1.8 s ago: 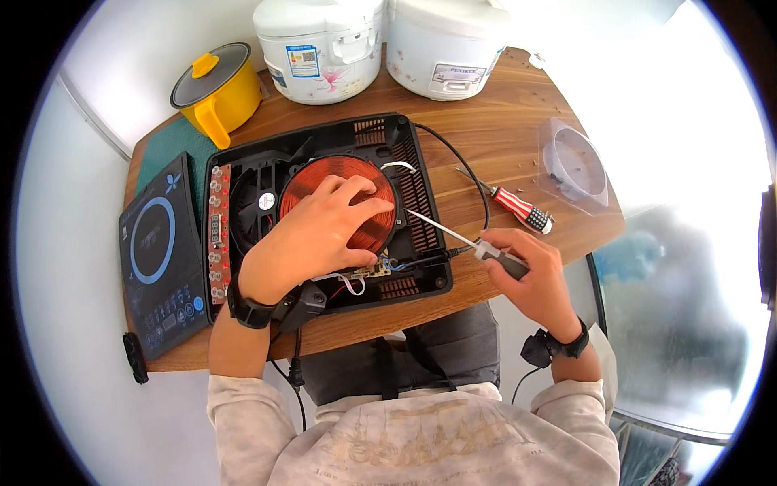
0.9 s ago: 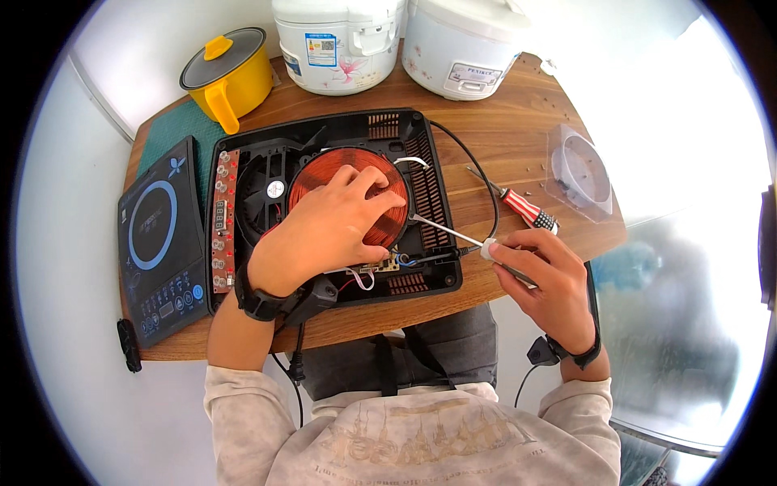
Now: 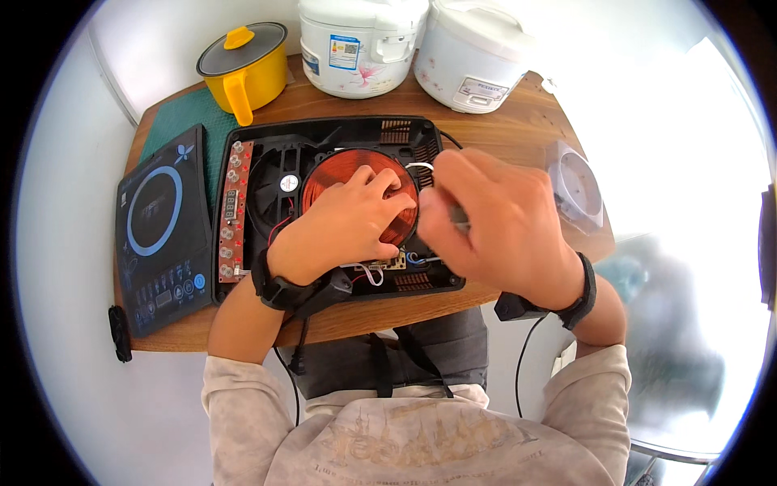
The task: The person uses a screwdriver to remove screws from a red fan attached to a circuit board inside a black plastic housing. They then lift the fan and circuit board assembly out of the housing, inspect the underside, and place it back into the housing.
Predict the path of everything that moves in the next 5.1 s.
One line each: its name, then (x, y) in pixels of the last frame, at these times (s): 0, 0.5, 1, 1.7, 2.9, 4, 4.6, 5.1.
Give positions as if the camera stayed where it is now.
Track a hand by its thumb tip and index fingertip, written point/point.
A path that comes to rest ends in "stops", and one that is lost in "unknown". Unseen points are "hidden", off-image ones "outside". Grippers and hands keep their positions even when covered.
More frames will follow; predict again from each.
grey-handled screwdriver: (458, 216) (459, 212) (491, 234) (500, 220) (436, 172) (465, 196) (470, 175) (466, 158)
right hand: (425, 199)/(451, 198) (452, 195)/(471, 201) (514, 214)/(527, 227) (513, 220)/(539, 204) (442, 181)/(438, 139) (483, 198)/(512, 163) (484, 164)/(510, 133) (482, 145)/(502, 114)

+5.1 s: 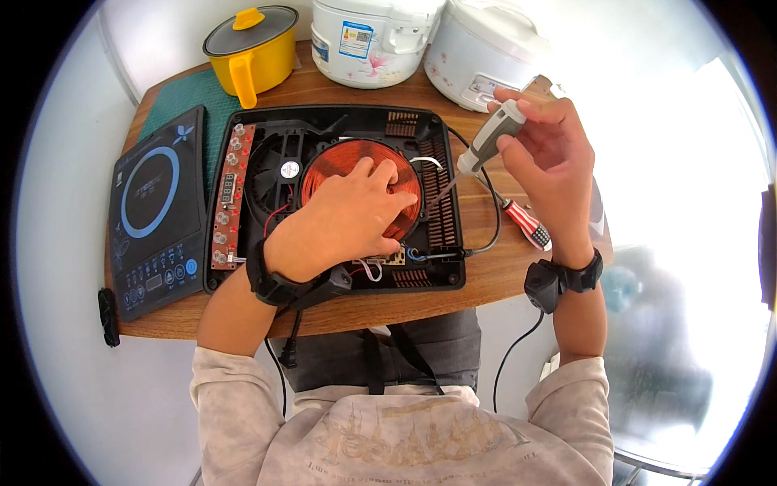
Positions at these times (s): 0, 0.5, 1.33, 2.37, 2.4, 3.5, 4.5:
grey-handled screwdriver: (476, 154) (463, 156) (461, 175) (480, 176) (484, 180) (481, 205) (479, 203)
right hand: (494, 142)/(516, 113) (476, 147)/(498, 114) (475, 174)/(512, 149) (487, 177)/(520, 133) (498, 176)/(533, 133) (477, 218)/(492, 202) (488, 230)/(506, 211)

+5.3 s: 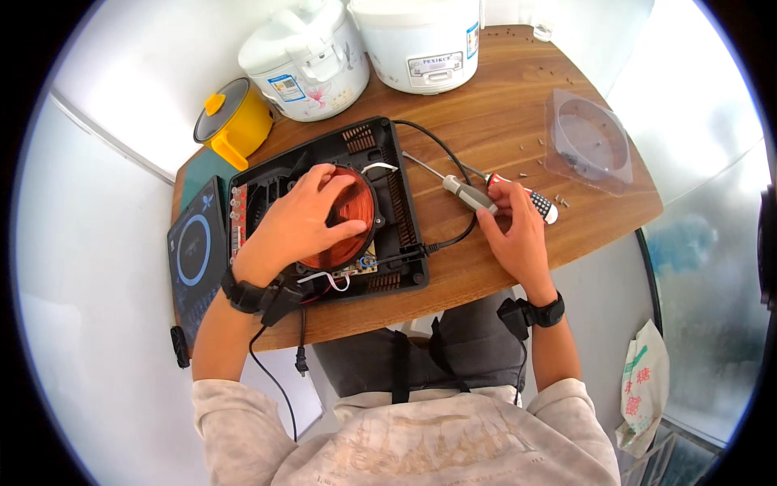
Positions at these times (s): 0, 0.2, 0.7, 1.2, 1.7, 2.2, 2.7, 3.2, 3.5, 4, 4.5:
grey-handled screwdriver: (459, 188) (457, 188) (459, 191) (471, 193) (468, 191) (473, 107) (344, 139) (353, 138) stops
left hand: (355, 226)/(351, 183) (323, 230)/(314, 186) (309, 243)/(297, 203) (324, 251)/(309, 210) (319, 252)/(305, 212) (380, 314)/(374, 254) (367, 318)/(368, 248) stops
right hand: (480, 211)/(492, 190) (478, 215)/(489, 191) (480, 218)/(482, 192) (493, 222)/(492, 194) (491, 218)/(489, 191) (479, 58)/(482, 55) (307, 109)/(337, 90) (335, 105)/(335, 107) (336, 106)/(337, 118) stops

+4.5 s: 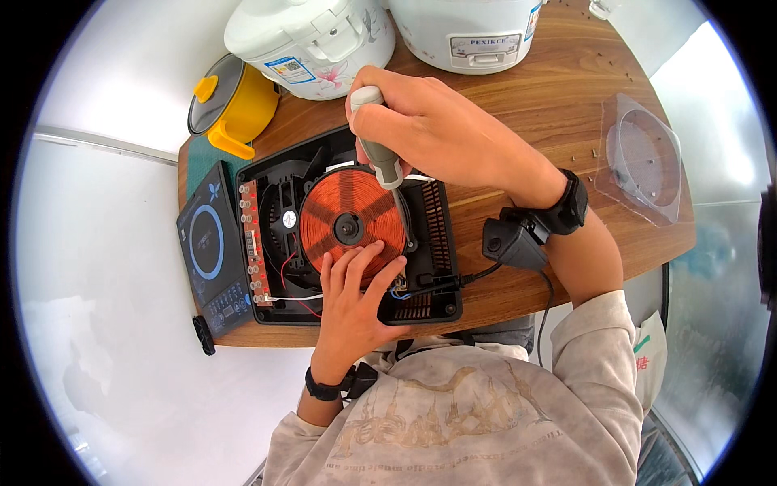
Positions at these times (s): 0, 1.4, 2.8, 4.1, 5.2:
grey-handled screwdriver: (386, 169) (357, 178) (359, 244) (385, 148) (393, 157)
left hand: (399, 325)/(401, 261) (391, 313)/(391, 257) (392, 274)/(390, 252) (392, 279)/(394, 228) (391, 279)/(393, 229)
right hand: (358, 115)/(363, 126) (330, 201)/(343, 143) (343, 262)/(320, 234) (374, 161)/(349, 109) (361, 136)/(361, 85)

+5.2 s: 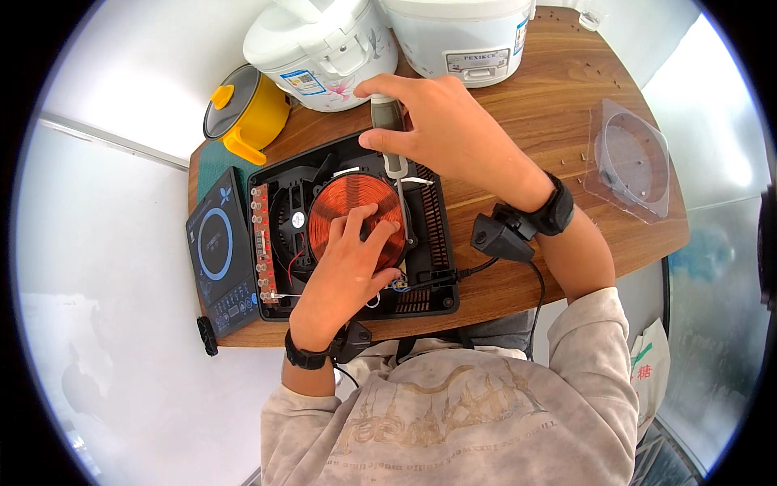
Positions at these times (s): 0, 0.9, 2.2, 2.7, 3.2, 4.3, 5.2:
grey-handled screwdriver: (395, 158) (390, 171) (351, 230) (353, 216) (392, 152) (387, 156) (365, 167)
left hand: (392, 277)/(395, 229) (392, 277)/(394, 229) (394, 274)/(399, 251) (391, 275)/(395, 237) (392, 275)/(396, 227) unknown
right hand: (367, 139)/(367, 96) (362, 156)/(360, 111) (340, 250)/(308, 228) (343, 241)/(318, 201) (356, 132)/(358, 91) (352, 142)/(359, 99) (348, 182)/(327, 135)

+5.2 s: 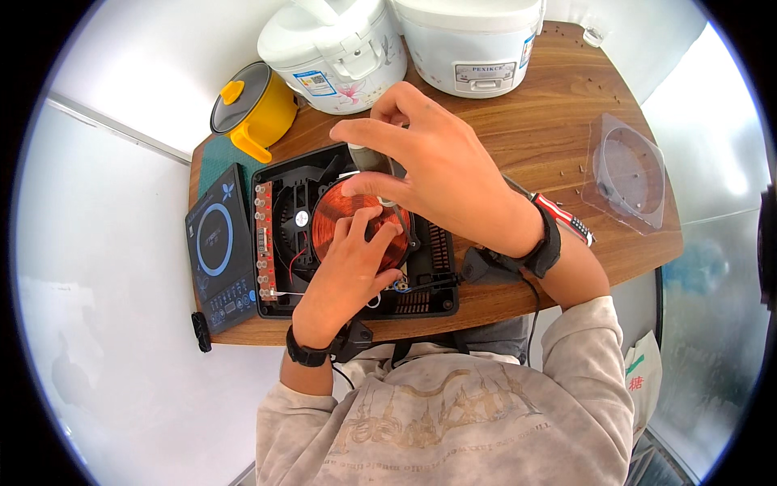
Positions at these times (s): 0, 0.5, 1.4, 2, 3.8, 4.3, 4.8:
grey-handled screwdriver: (376, 168) (365, 210) (368, 225) (395, 173) (387, 162) (362, 211) (365, 245)
left hand: (394, 276)/(397, 231) (392, 278)/(396, 234) (398, 272)/(393, 246) (394, 276)/(398, 227) (395, 276)/(399, 228) (391, 276)/(397, 234) (392, 271)/(398, 247)
right hand: (358, 181)/(342, 134) (352, 223)/(315, 192) (361, 237)/(318, 220) (372, 163)/(363, 110) (370, 177)/(366, 119) (358, 228)/(318, 196) (364, 258)/(321, 251)

